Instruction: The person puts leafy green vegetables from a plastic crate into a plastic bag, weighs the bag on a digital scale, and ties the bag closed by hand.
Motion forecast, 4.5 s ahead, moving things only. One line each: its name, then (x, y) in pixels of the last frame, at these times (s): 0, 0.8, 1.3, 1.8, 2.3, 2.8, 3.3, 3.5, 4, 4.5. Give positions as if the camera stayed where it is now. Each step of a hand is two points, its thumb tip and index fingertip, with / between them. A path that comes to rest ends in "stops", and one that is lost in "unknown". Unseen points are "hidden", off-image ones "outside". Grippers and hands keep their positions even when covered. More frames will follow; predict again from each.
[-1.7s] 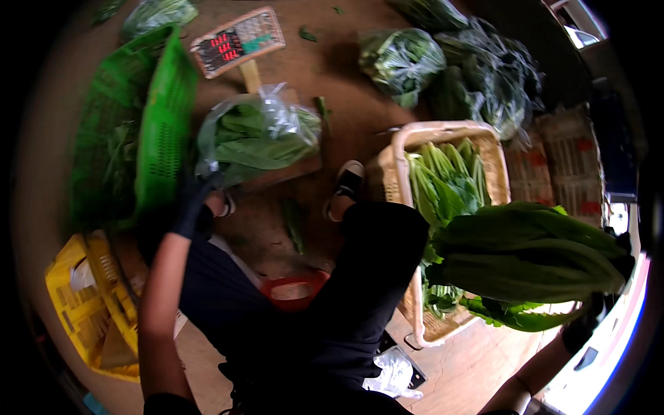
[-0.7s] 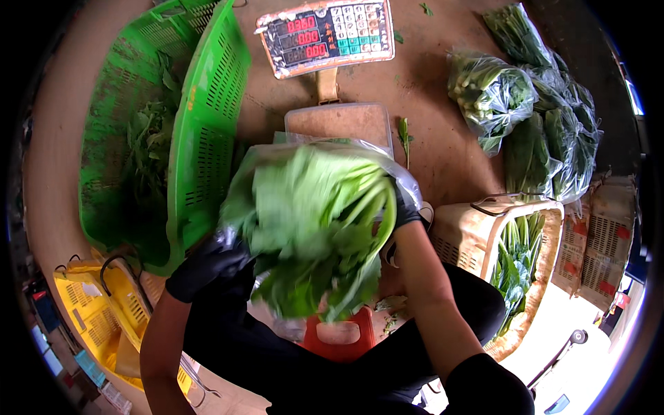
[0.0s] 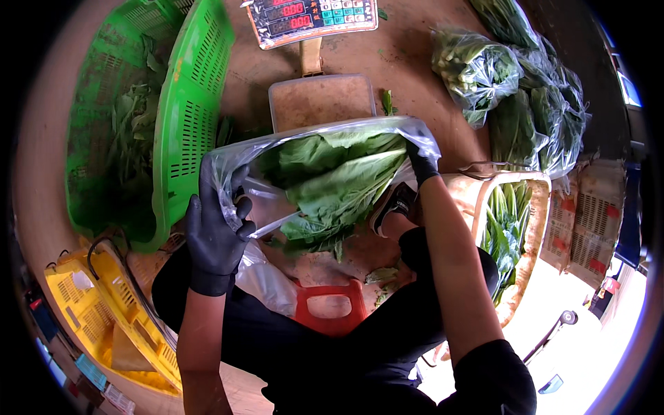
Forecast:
clear plastic bag of greens: (316, 171) (332, 173) (334, 161) (292, 191) (334, 173) (312, 164) (326, 164) (315, 178) (334, 167) (341, 147)
bunch of leafy greens: (337, 187) (347, 173) (342, 140) (303, 191) (330, 173) (312, 164) (334, 167) (307, 172) (339, 163) hidden
left hand: (189, 198)/(211, 159) (227, 188)/(251, 160) (275, 229)/(290, 214) (238, 223)/(257, 219) (292, 287)/(310, 218) (251, 190)/(271, 176) (299, 204)/(308, 189) (229, 164)/(263, 152) (289, 149)/(308, 143) (364, 208)/(385, 175)
right hand: (401, 131)/(406, 124) (352, 222)/(346, 216) (320, 182)/(315, 181) (312, 201)/(326, 147) (311, 205)/(310, 185) (369, 131)/(389, 104) (388, 186)/(397, 183) (469, 153)/(457, 154) (396, 220)/(389, 218) (361, 185)/(330, 145)

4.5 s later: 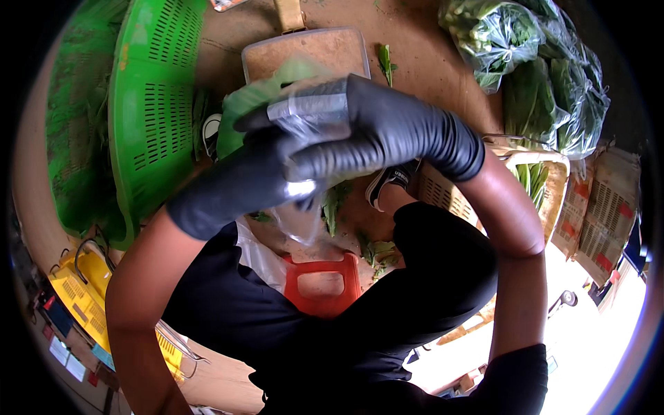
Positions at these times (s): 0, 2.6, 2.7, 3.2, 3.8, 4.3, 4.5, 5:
clear plastic bag: hidden (238, 248) (238, 248) (238, 248) (239, 254) (238, 253) (232, 265) (184, 338)
left hand: (327, 199)/(355, 155) (214, 277)/(201, 270) (223, 276)/(210, 272) (263, 300)/(263, 299) (239, 278)/(240, 274) (236, 270)/(239, 273) (233, 300)/(237, 308) (231, 373)/(204, 365)
right hand: (296, 186)/(254, 128) (617, 158)/(614, 147) (620, 169)/(618, 155) (446, 387)/(439, 366) (442, 362)/(434, 342) (443, 347)/(437, 332) (444, 341)/(436, 325) (229, 372)/(217, 358)

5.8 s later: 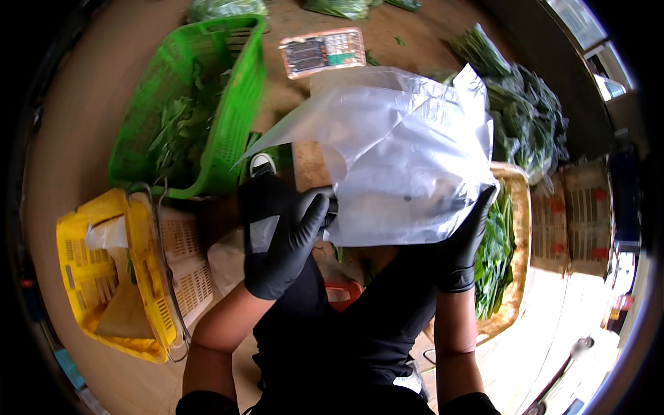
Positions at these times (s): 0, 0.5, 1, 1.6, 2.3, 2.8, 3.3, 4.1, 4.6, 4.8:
clear plastic bag: (399, 156) (441, 197) (377, 215) (339, 249) (321, 184) (299, 195) (313, 194) (301, 202) (352, 176) (385, 152)
bunch of leafy greens: hidden hidden hidden hidden hidden (464, 239) (479, 234) (506, 253) (544, 320) (531, 320)
left hand: (321, 197)/(335, 188) (352, 245)/(370, 246) (362, 248)/(360, 258) (188, 159)/(180, 170) (293, 163)/(289, 158) (269, 167)/(262, 159) (283, 172)/(281, 168) (252, 180)/(251, 167) (321, 92)/(323, 100) (332, 51)/(328, 73)
right hand: (501, 186)/(467, 166) (501, 234)/(493, 218) (435, 225)/(437, 226) (482, 282)/(482, 274) (466, 211)/(481, 192) (454, 198)/(456, 184) (451, 198)/(459, 185) (531, 237)/(542, 225) (593, 267)/(589, 253) (559, 219)/(543, 200)

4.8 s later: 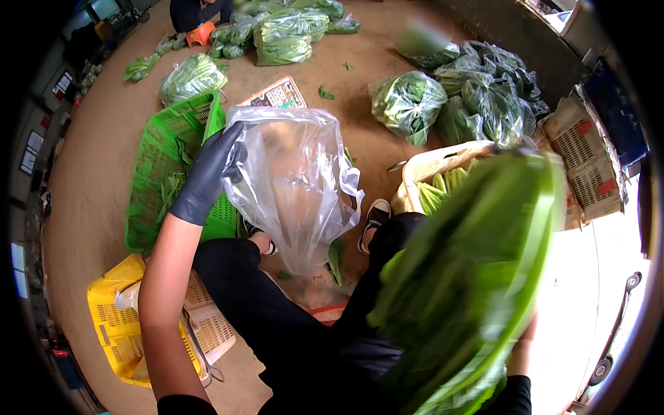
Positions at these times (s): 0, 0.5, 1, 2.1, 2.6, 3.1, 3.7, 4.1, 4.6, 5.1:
clear plastic bag: (293, 185) (258, 193) (324, 195) (293, 199) (283, 181) (281, 195) (297, 193) (283, 195) (276, 198) (286, 194)
bunch of leafy greens: (472, 285) (330, 274) (329, 236) (308, 199) (291, 199) (301, 210) (282, 193) (288, 190) stops
left hand: (205, 139)/(210, 152) (176, 340)/(172, 337) (185, 297)/(186, 284) (175, 196)/(196, 183) (206, 173)/(222, 169) (206, 174)/(212, 169) (209, 181)/(217, 175) (198, 192)/(201, 187) (183, 207)/(189, 198) (213, 179)/(213, 179)
right hand: (457, 171)/(434, 163) (318, 187)/(293, 185) (368, 167)/(356, 160) (327, 164)/(332, 156) (282, 200)/(270, 178) (286, 218)/(281, 207) (338, 141)/(335, 132) (404, 202)/(412, 182) (379, 206)/(382, 191) (396, 205)/(396, 194)

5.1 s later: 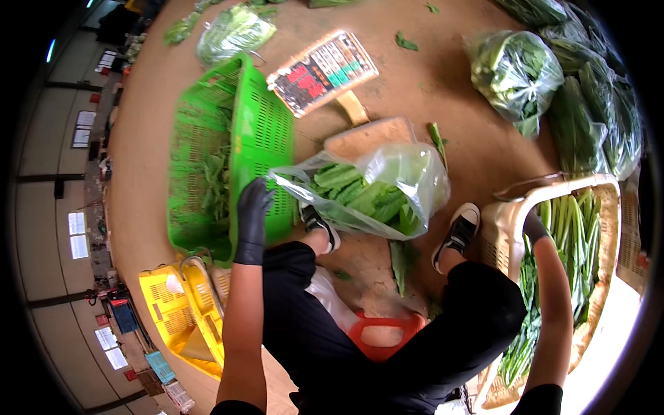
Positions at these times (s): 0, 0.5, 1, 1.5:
left hand: (259, 186)/(262, 179) (249, 190)/(257, 178) (248, 188)/(255, 176) (237, 222)/(237, 208)
right hand: (502, 219)/(506, 202) (506, 228)/(509, 210) (513, 228)/(517, 209) (511, 226)/(515, 215)

